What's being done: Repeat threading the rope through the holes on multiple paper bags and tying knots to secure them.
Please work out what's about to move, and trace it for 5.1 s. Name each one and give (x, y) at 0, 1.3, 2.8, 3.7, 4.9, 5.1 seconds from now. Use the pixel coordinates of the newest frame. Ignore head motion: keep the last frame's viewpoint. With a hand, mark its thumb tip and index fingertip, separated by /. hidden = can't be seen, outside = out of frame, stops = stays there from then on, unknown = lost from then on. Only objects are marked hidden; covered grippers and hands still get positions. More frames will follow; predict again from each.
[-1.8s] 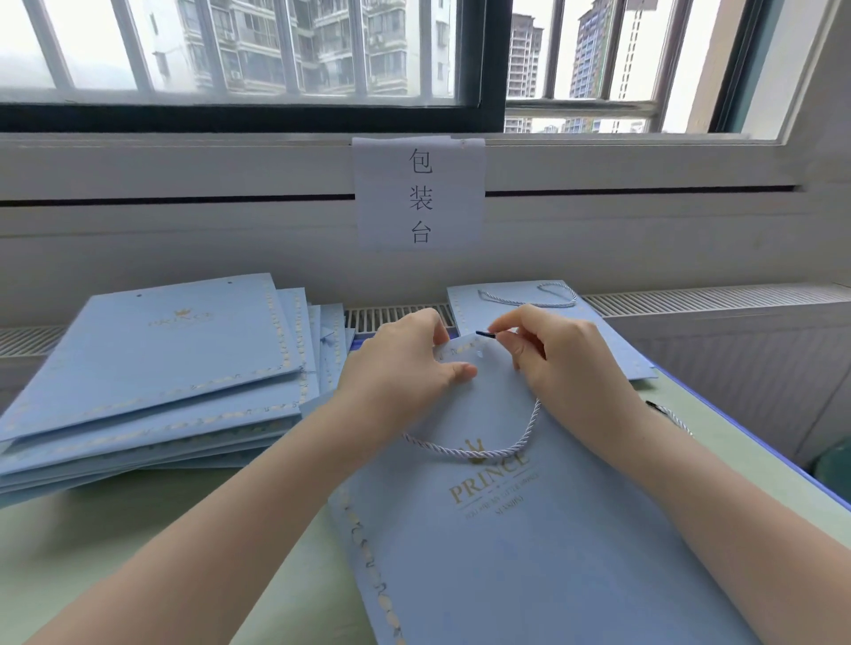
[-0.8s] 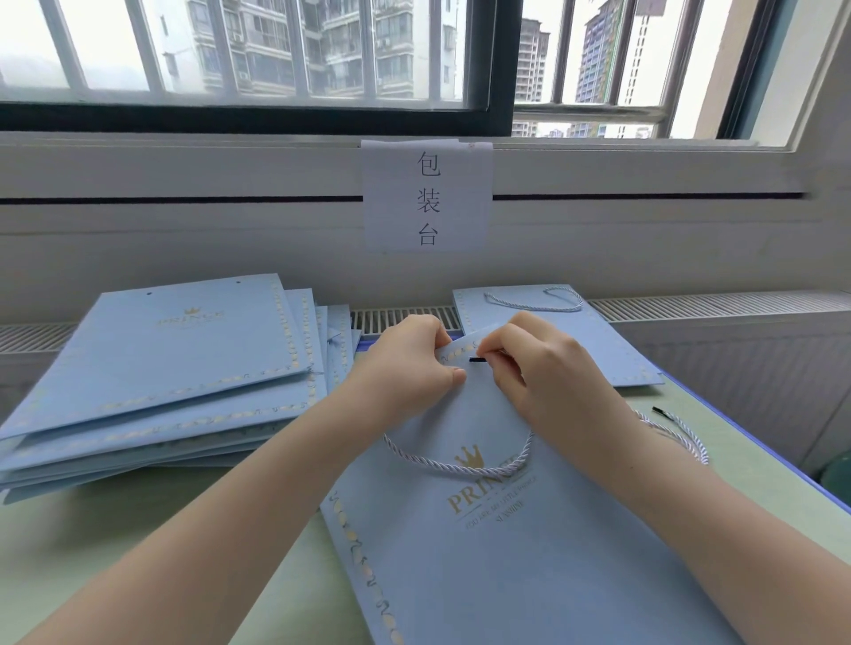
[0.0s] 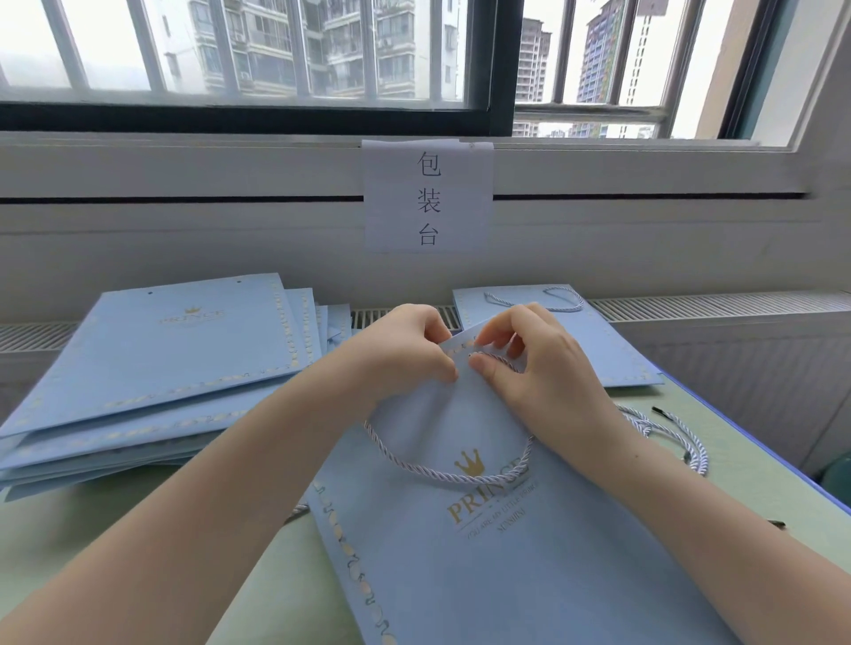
light blue paper gift bag: (525, 529) (527, 527) (511, 476) (498, 390) (487, 321) (444, 364)
silver twisted rope handle: (479, 480) (484, 497) (461, 429) (462, 333) (403, 302) hidden
left hand: (454, 376)/(450, 357) (447, 379)/(447, 369) (410, 303)/(430, 300) (404, 285)/(334, 234) (294, 197)/(364, 219) (272, 169)/(378, 223)
right hand: (469, 356)/(479, 344) (470, 366)/(473, 364) (509, 322)/(522, 303) (572, 298)/(561, 307) (519, 327)/(504, 356) (528, 324)/(514, 356)

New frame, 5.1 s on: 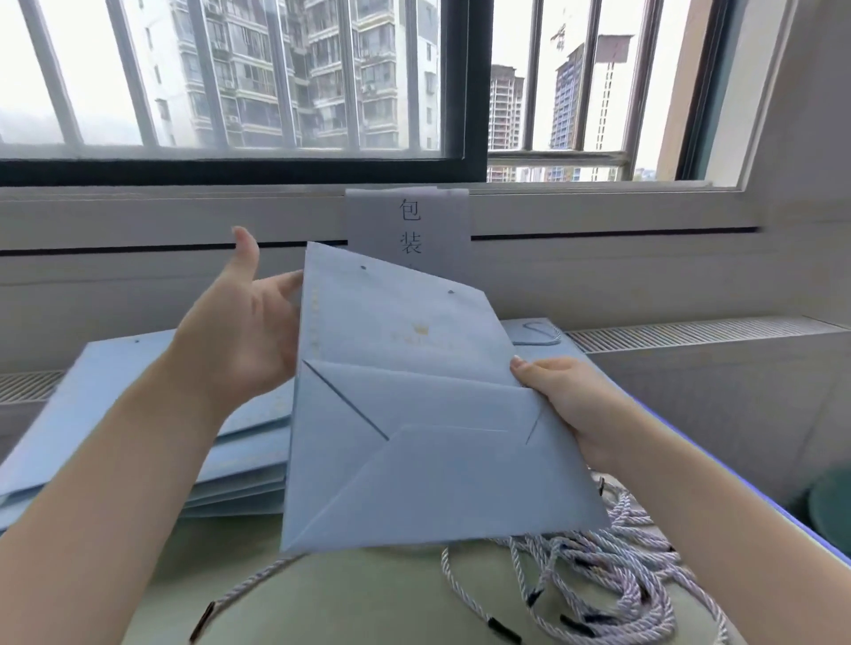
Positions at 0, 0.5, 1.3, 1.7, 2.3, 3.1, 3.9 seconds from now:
light blue paper gift bag: (425, 406) (398, 486) (416, 481) (443, 539) (454, 557) (465, 554) (492, 578)
silver twisted rope handle: hidden (548, 476) (543, 411) (510, 460) (511, 465) (576, 442) (575, 465)
left hand: (258, 231)/(358, 275) (333, 359)/(349, 364) (330, 367)/(338, 359) (373, 389)/(372, 386) (481, 397)/(469, 410) (406, 406)/(386, 369) (407, 393)/(404, 398)
right hand: (504, 364)/(492, 395) (526, 449)/(537, 437) (549, 303)/(546, 326) (512, 347)/(488, 354) (474, 362)/(462, 379) (467, 408)/(467, 425) (431, 407)/(431, 410)

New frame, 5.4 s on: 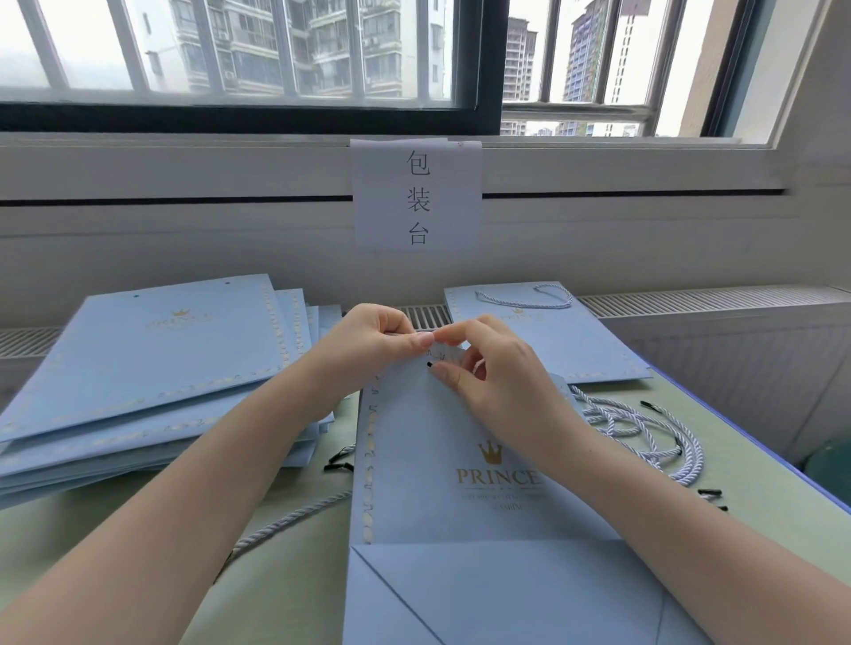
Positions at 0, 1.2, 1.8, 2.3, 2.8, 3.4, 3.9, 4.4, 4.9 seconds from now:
light blue paper gift bag: (499, 532) (503, 533) (511, 528) (501, 540) (501, 540) (494, 543) stops
silver twisted rope handle: (585, 415) (586, 402) (476, 334) (487, 324) (496, 336) (503, 417) (512, 421) (521, 428) (516, 429)
left hand: (442, 336)/(415, 356) (436, 330)/(418, 364) (412, 352)/(384, 373) (475, 338)/(476, 363) (444, 325)/(438, 375) (460, 372)/(457, 371) (461, 378)/(461, 387) (457, 369)/(455, 383) (456, 364)/(458, 377)
right hand: (430, 360)/(427, 336) (430, 365)/(438, 358) (494, 313)/(489, 349) (497, 306)/(499, 340) (550, 317)/(553, 333) (513, 341)/(486, 337) (497, 361)/(482, 367) (495, 357)/(496, 363) (486, 374)/(485, 379)

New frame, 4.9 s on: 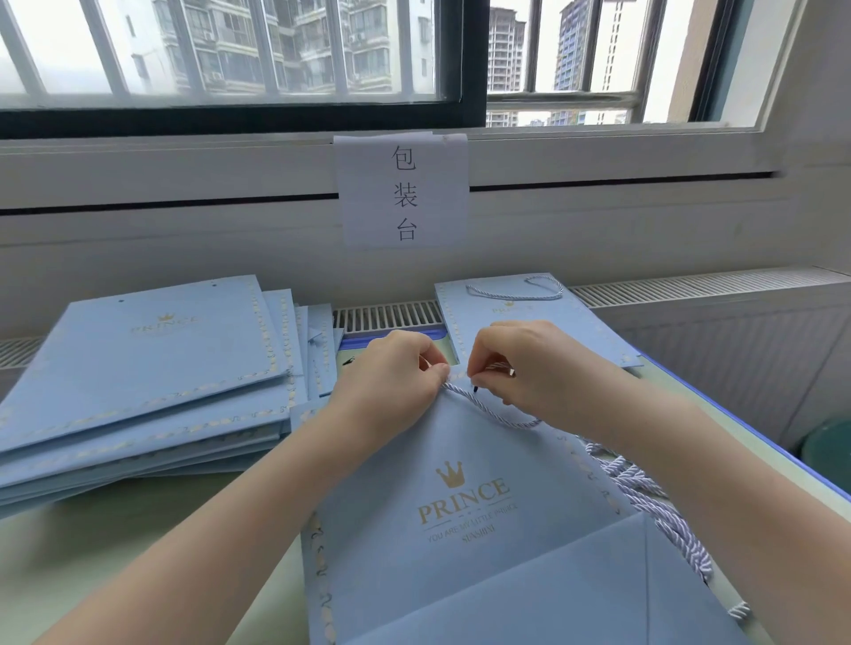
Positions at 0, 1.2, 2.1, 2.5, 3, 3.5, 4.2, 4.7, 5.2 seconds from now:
light blue paper gift bag: (485, 543) (493, 538) (496, 545) (493, 546) (493, 548) (517, 503) (472, 439) (476, 331) (498, 264)
silver twisted rope handle: (505, 423) (490, 413) (486, 417) (487, 431) (483, 430) (514, 363) (406, 330) (449, 284) hidden
left hand: (443, 360)/(446, 373) (446, 369)/(452, 378) (451, 357)/(447, 380) (446, 350)/(450, 379) (440, 328)/(439, 375) (471, 359)/(452, 322) (322, 241)/(330, 232) (479, 341)/(469, 303) (417, 360)/(448, 286)
right hand: (474, 369)/(473, 373) (455, 356)/(461, 337) (456, 352)/(448, 355) (445, 376)/(447, 372) (449, 361)/(452, 361) (514, 297)/(513, 304) (505, 331)/(482, 346) (551, 276)/(532, 295) (556, 246)/(512, 264)

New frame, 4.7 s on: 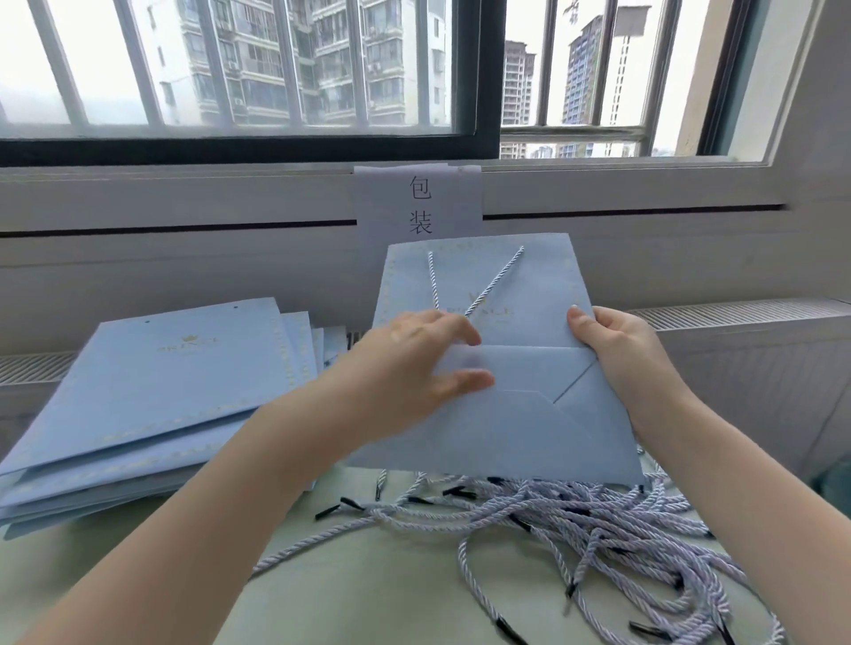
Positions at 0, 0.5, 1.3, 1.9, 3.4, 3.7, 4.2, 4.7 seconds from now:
light blue paper gift bag: (492, 362) (513, 299) (448, 281) (520, 275) (527, 352) stops
light blue paper gift bag: (175, 372) (175, 372) (175, 372) (175, 372) (181, 366) (245, 389) (321, 386) (448, 387)
silver twisted rope handle: hidden hidden (499, 241) (527, 221) (505, 326) stops
silver twisted rope handle: hidden hidden hidden hidden (439, 454) (447, 452) (530, 308) (567, 348)
left hand: (495, 371)/(485, 333) (433, 387)/(464, 316) (362, 319)/(363, 314) (450, 349)/(435, 340) (347, 325)/(322, 343) (456, 329)/(430, 341) (472, 299)/(443, 325) (548, 402)/(515, 409)
right hand: (564, 308)/(546, 326) (569, 280)/(527, 296) (535, 315)/(524, 317) (526, 336)/(517, 345) (430, 454)/(427, 442) (441, 446)/(432, 430) (535, 313)/(526, 327) (518, 365)/(509, 376)

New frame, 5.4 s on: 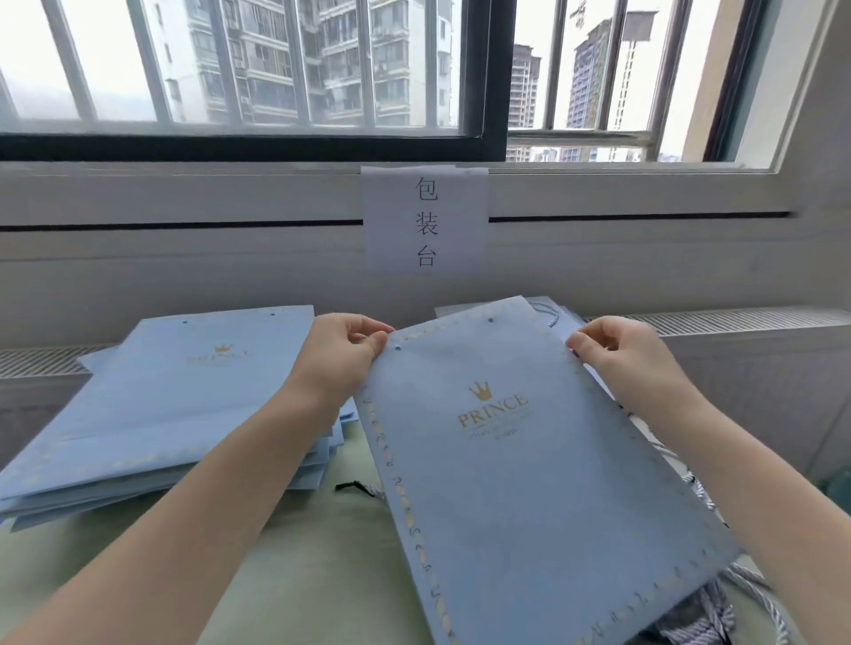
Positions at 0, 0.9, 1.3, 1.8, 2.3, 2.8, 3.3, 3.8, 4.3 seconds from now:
light blue paper gift bag: (525, 472) (578, 525) (578, 525) (578, 525) (577, 534) (579, 534) (580, 531) (575, 526) (572, 527)
silver twisted rope handle: (622, 406) (510, 348) (479, 353) (431, 385) (559, 421) (559, 422) (568, 412) (563, 414) (567, 419)
left hand: (384, 334)/(399, 337) (500, 360)/(500, 392) (404, 337)/(418, 349) (427, 354)/(420, 377) (421, 404)/(426, 408) (427, 408)/(436, 402) (428, 394)/(440, 395) (420, 389)/(436, 401) (410, 337)/(416, 399)
right hand: (573, 333)/(566, 346) (532, 328)/(530, 315) (564, 344)/(549, 339) (420, 350)/(425, 360) (457, 390)/(448, 388) (456, 376)/(445, 383) (445, 387)/(442, 392) (432, 398)/(421, 398) (430, 401)/(430, 380)

